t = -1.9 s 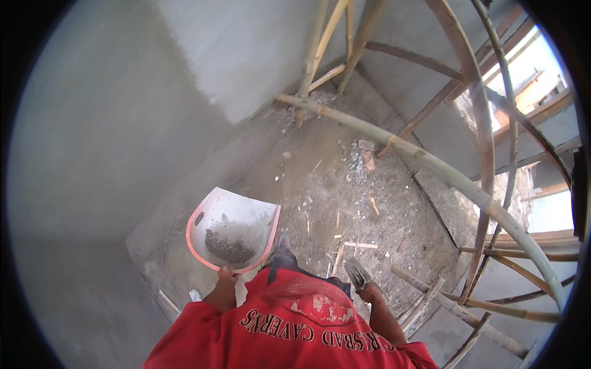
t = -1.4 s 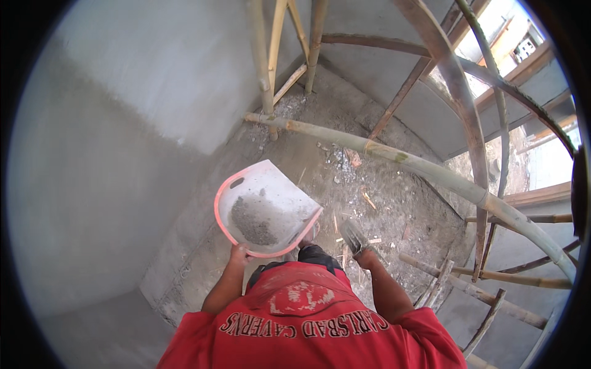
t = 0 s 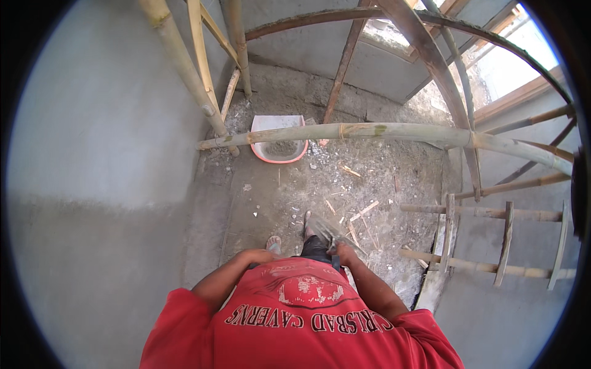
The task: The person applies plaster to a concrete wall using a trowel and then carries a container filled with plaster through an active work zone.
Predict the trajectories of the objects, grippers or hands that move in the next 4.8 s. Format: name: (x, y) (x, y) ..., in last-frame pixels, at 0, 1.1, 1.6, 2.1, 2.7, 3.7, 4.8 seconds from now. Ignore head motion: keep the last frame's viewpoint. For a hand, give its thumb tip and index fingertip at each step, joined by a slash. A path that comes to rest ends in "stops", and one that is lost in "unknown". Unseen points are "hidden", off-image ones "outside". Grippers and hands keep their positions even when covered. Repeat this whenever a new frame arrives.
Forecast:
metal plastering trowel: (331, 236) (343, 262) (336, 273) hidden hidden (330, 317) (316, 287)
left hand: (278, 267)/(283, 264) (243, 266)/(248, 253) (259, 231)/(262, 222) (300, 239)/(303, 233) (297, 252)/(297, 247) (284, 320)/(282, 306) (160, 104)/(155, 97)
right hand: (328, 257)/(334, 247) (332, 271)/(336, 273) (329, 279)/(331, 279) (343, 278)/(345, 280) (356, 275)/(357, 276) (320, 325)/(325, 324) (306, 301)/(313, 299)

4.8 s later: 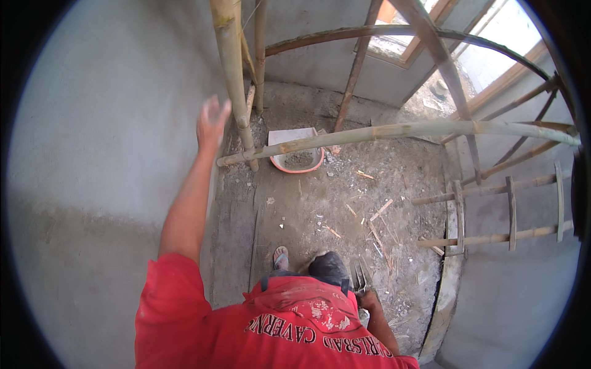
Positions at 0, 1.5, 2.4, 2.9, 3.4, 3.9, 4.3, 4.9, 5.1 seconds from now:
metal plastering trowel: (361, 282) (358, 198) (363, 205) (481, 257) (370, 222) (371, 203) (383, 167) stops
left hand: (229, 106)/(215, 100) outside (229, 68)/(197, 55) (268, 248)/(260, 246) (344, 239)/(339, 235) (326, 181)/(324, 178) (334, 156)/(332, 147) (336, 159)/(336, 154) (334, 160)/(337, 153)
right hand: (353, 297)/(359, 294) (352, 210)/(360, 207) (357, 218)/(363, 215) (479, 242)/(481, 247) (371, 225)/(370, 229) (367, 206)/(368, 209) (383, 167)/(384, 173) (385, 171)/(392, 175) (385, 170)/(392, 175)

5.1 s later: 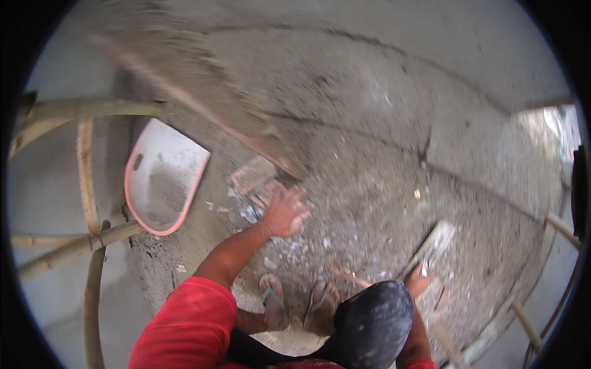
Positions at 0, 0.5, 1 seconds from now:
red brick piece: (275, 196) (277, 204) (307, 247)
left hand: (298, 224)/(311, 207) (303, 240)/(316, 233) (266, 179)/(264, 154)

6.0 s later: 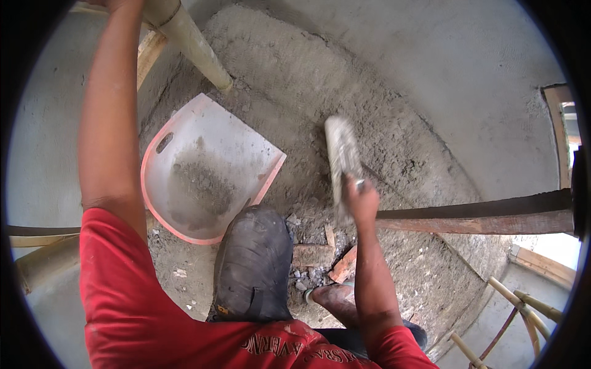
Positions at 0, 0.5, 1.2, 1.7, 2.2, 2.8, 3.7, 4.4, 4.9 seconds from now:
white plastic scoop with pink rim: (209, 170) (209, 170) (209, 170) (216, 164) (233, 171) (237, 164) stops
metal plastering trowel: (344, 169) (332, 169) (315, 158) (327, 148) (306, 128) (327, 146) (273, 128) (294, 73) (281, 105)
right hand: (347, 180)/(357, 187) (333, 178)/(342, 186) (313, 166)/(323, 167) (322, 135)/(335, 138) (303, 133)/(316, 132) (324, 151)/(339, 150) (267, 157)/(274, 141) (285, 60)/(298, 66) (282, 124)/(290, 117)

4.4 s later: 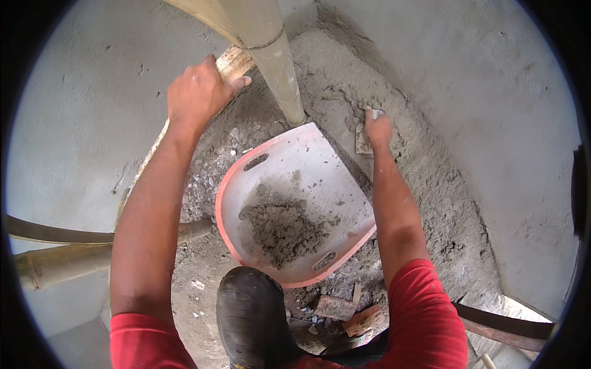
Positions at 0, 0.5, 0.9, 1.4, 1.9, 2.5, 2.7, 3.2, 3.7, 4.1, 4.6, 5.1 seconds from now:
metal plastering trowel: (369, 127) (356, 168) (379, 188) (321, 117) (347, 119) (357, 195) (374, 179) (343, 99) (353, 120) (338, 201) (383, 169) (348, 78)
left hand: (249, 83)/(212, 73) (251, 80)/(219, 71) (252, 80)/(216, 69) (243, 87)/(205, 66) (255, 83)/(218, 69) (245, 84)/(219, 73) (258, 76)/(228, 65) (257, 83)/(219, 67) (249, 82)/(220, 71) (258, 76)/(232, 69) (251, 80)/(218, 67) (243, 91)/(209, 73)
right hand: (365, 112)/(374, 121) (352, 187)/(361, 181) (376, 187)/(384, 198) (303, 100)/(317, 104) (334, 98)/(343, 107) (354, 200)/(366, 191) (382, 173)/(383, 181) (330, 81)/(345, 88) (348, 103)/(356, 114) (343, 225)/(355, 220) (385, 161)/(396, 171) (335, 61)/(349, 70)

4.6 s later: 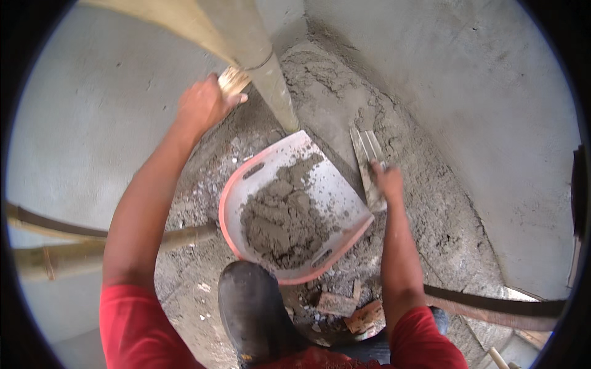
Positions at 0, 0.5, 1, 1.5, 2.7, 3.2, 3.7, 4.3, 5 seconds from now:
metal plastering trowel: (372, 169) (336, 85) (345, 108) (316, 213) (322, 102) (304, 192) (256, 149) (252, 130) (294, 195)
left hand: (245, 96)/(214, 85) (238, 106)/(207, 90) (243, 95)/(210, 79) (251, 90)/(232, 81) (239, 101)/(206, 85) (236, 98)/(216, 91) (241, 94)/(227, 87) (238, 96)/(221, 92) (241, 99)/(219, 90)
right hand: (373, 161)/(385, 170) (323, 70)/(337, 77) (341, 94)/(352, 104) (313, 235)/(323, 232) (326, 95)/(326, 104) (313, 181)/(312, 179) (249, 132)/(249, 135) (242, 120)/(245, 127) (288, 218)/(298, 206)

